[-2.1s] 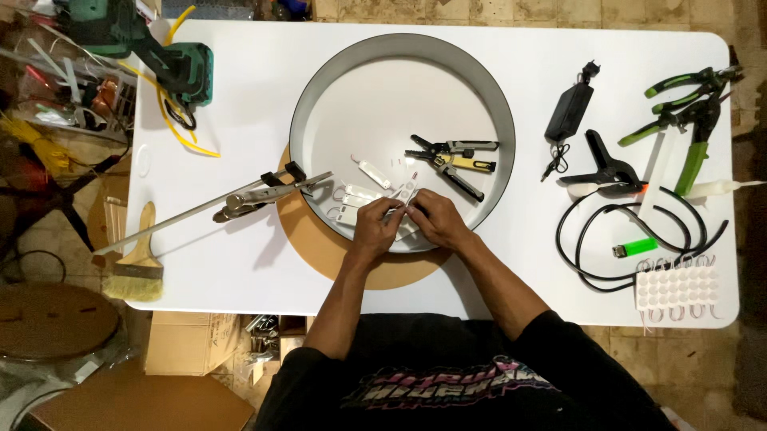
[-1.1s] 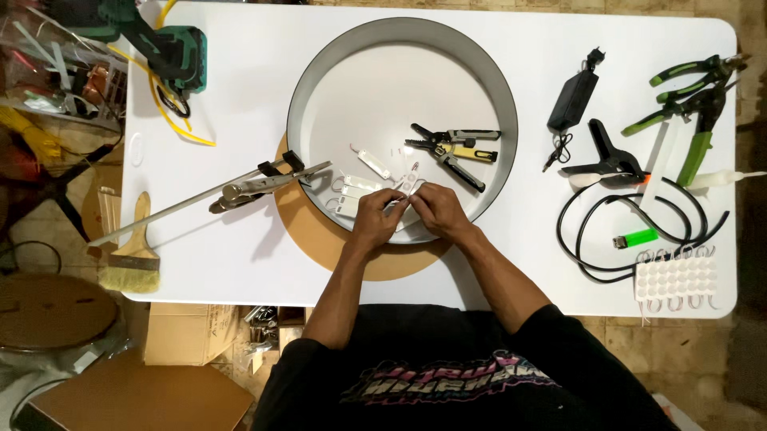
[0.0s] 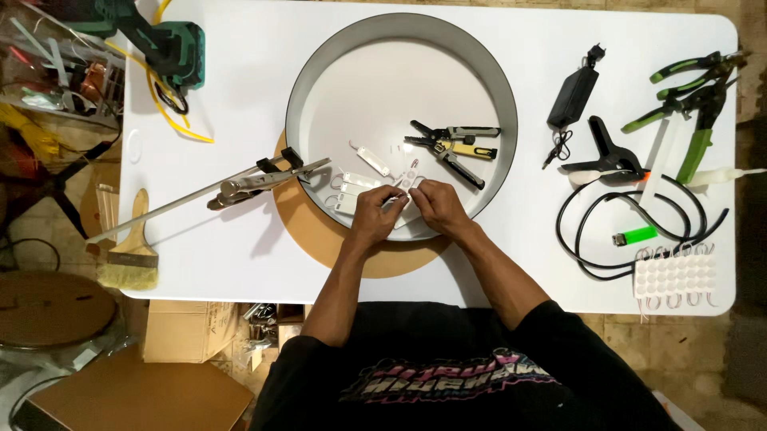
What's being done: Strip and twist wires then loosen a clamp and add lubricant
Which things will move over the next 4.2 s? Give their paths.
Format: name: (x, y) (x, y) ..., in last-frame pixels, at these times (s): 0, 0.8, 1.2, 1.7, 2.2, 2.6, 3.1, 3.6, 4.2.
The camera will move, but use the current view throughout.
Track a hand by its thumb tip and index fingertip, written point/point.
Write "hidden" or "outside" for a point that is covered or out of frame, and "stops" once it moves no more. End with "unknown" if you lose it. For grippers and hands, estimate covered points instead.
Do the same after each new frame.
string of white LED modules: (407, 186) (407, 185) (408, 187) (405, 188) (409, 201) (405, 203) (402, 200) (403, 181) (401, 196)
left hand: (405, 197)/(405, 196) (406, 198)/(406, 196) (406, 198)/(406, 196) (405, 196)/(402, 194) (400, 193)/(399, 190) (400, 194)/(398, 191) (391, 185)/(395, 186) (376, 177)/(390, 181) (390, 179)/(388, 174)
right hand: (411, 189)/(417, 201) (410, 191)/(410, 195) (409, 181)/(413, 195) (408, 185)/(405, 188) (411, 186)/(409, 173) (401, 181)/(403, 187) (405, 182)/(410, 183) (384, 203)/(383, 208) (396, 187)/(395, 181)

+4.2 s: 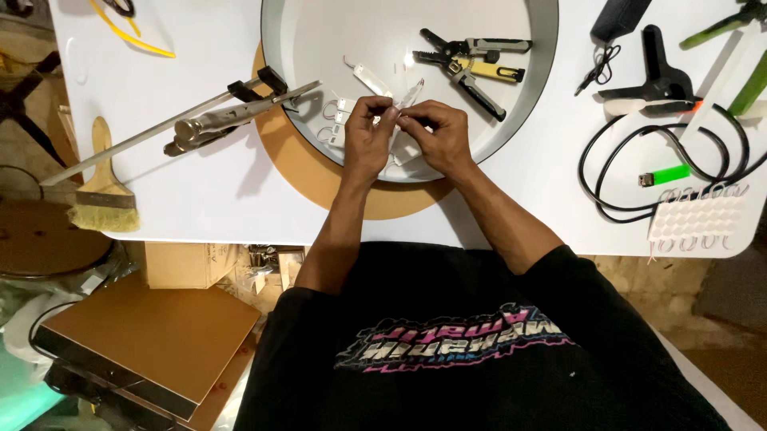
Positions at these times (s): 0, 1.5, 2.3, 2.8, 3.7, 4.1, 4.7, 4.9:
left hand: (391, 108)/(388, 101) (409, 124)/(400, 104) (414, 124)/(406, 106) (421, 129)/(413, 109) (413, 130)/(407, 109) (412, 129)/(409, 106) (409, 133)/(407, 111) (403, 126)/(398, 106)
right hand: (399, 118)/(398, 110) (415, 121)/(423, 126) (430, 118)/(426, 115) (427, 118)/(430, 135) (413, 125)/(420, 117) (421, 126)/(420, 125) (424, 126)/(426, 142) (412, 132)/(416, 128)

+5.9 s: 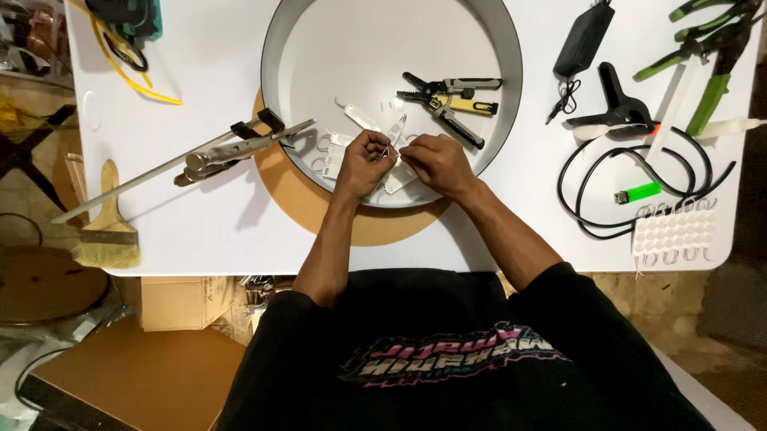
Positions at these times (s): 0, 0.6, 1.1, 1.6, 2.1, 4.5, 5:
right hand: (403, 154)/(403, 153) (397, 152)/(400, 153) (398, 149)/(402, 151) (400, 152)/(402, 153) (401, 147)/(403, 152) (408, 143)/(409, 135) (404, 140)/(401, 131)

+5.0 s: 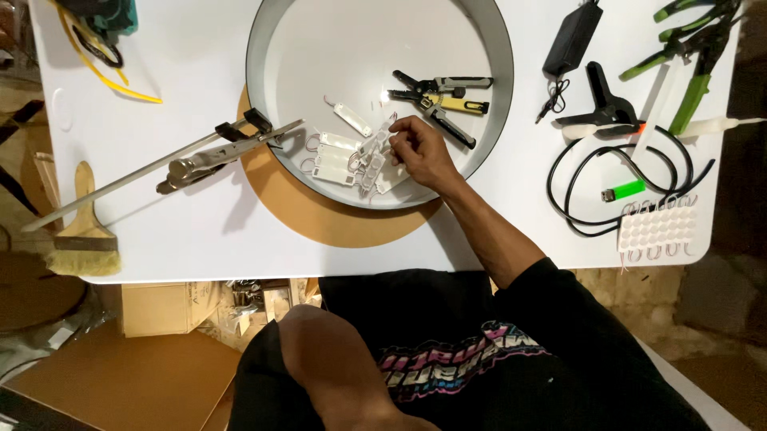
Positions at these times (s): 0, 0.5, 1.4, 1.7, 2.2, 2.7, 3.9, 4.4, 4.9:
string of white LED modules: (385, 158) (387, 157) (399, 156) (397, 157) (399, 161) (399, 162) (398, 166) (399, 161) (398, 159)
right hand: (394, 140)/(392, 130) (402, 129)/(402, 120) (404, 140)/(399, 125) (402, 138)/(403, 144) (401, 143)/(396, 143) (398, 140)/(397, 137) (386, 148)/(386, 135) (400, 135)/(398, 125) (407, 124)/(405, 121)

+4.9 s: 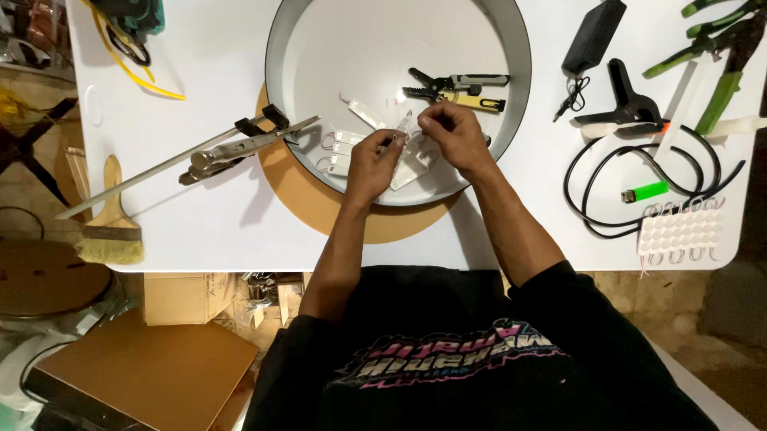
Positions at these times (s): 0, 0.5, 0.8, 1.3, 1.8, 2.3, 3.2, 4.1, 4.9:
string of white LED modules: (346, 146) (351, 136) (347, 139) (345, 133) (338, 130) (333, 131) (335, 132) (339, 139) (351, 138)
string of white LED modules: (410, 156) (394, 153) (390, 156) (393, 135) (390, 148) (388, 155) (413, 152) stops
wire stripper and yellow utility knife: (458, 93) (458, 93) (458, 93) (458, 93) (458, 93) (458, 93) (458, 93) (450, 85) (612, 149)
left hand: (401, 140)/(406, 137) (384, 128)/(390, 122) (383, 129)/(392, 124) (397, 149)/(379, 120) (374, 136)/(367, 138) (374, 139)/(374, 136) (370, 142)/(370, 134) (369, 159)/(365, 145) (372, 164)/(368, 151)
right hand: (420, 121)/(418, 118) (390, 171)/(394, 128) (395, 173)/(388, 150) (384, 167)/(394, 144) (407, 154)/(413, 110) (398, 130)/(398, 133) (440, 129)/(436, 130) (457, 119)/(454, 81) (569, 184)/(588, 154)

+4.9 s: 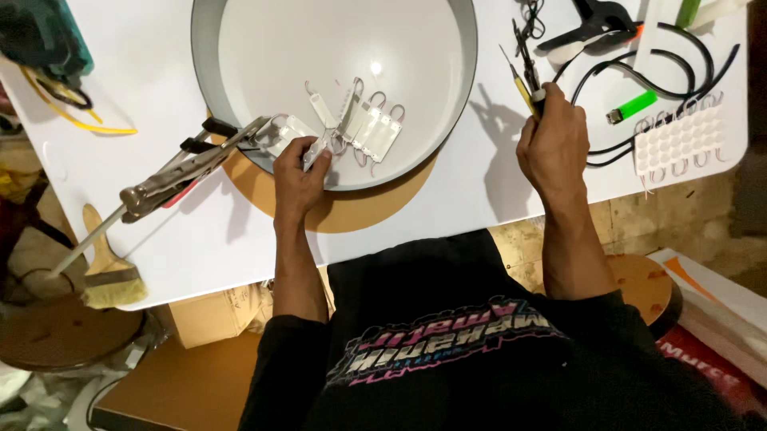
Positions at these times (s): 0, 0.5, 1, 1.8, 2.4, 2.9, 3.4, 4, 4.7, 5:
string of white LED modules: (297, 132) (295, 132) (292, 133) (290, 134) (291, 113) (293, 120) (285, 118) (280, 114) stops
string of white LED modules: (370, 128) (370, 128) (370, 128) (361, 131) (388, 84) (395, 86) (393, 82) (403, 78) (382, 79) (382, 79)
wire stripper and yellow utility knife: (531, 81) (486, 117) (481, 123) (439, 157) stops
round gray-rimmed light box: (334, 61) (334, 61) (334, 61) (334, 61) (334, 61) (334, 61) (334, 61) (334, 61) (330, 74) (308, 88)
long metal bar clamp: (150, 186) (150, 186) (150, 186) (150, 186) (150, 186) (150, 186) (150, 186) (150, 186) (151, 190) (160, 202)
steel locking pliers: (180, 177) (180, 177) (180, 177) (180, 177) (180, 177) (180, 177) (180, 177) (180, 177) (191, 182) (199, 190)
left hand: (326, 153)/(320, 140) (306, 146)/(311, 141) (299, 146)/(311, 141) (306, 133)/(305, 152) (327, 97)/(322, 115) (336, 104)/(341, 102) (320, 91)/(328, 86) (316, 124)/(312, 106) (162, 206)/(160, 191) (174, 205)/(176, 216)
right hand: (533, 123)/(545, 87) (491, 156)/(501, 123) (491, 152)/(508, 124) (386, 146)/(371, 113) (412, 82)/(400, 62) (426, 55)/(421, 54) (403, 63)/(400, 58) (417, 56)/(414, 54) (335, 210)/(324, 186) (340, 191)/(338, 193)

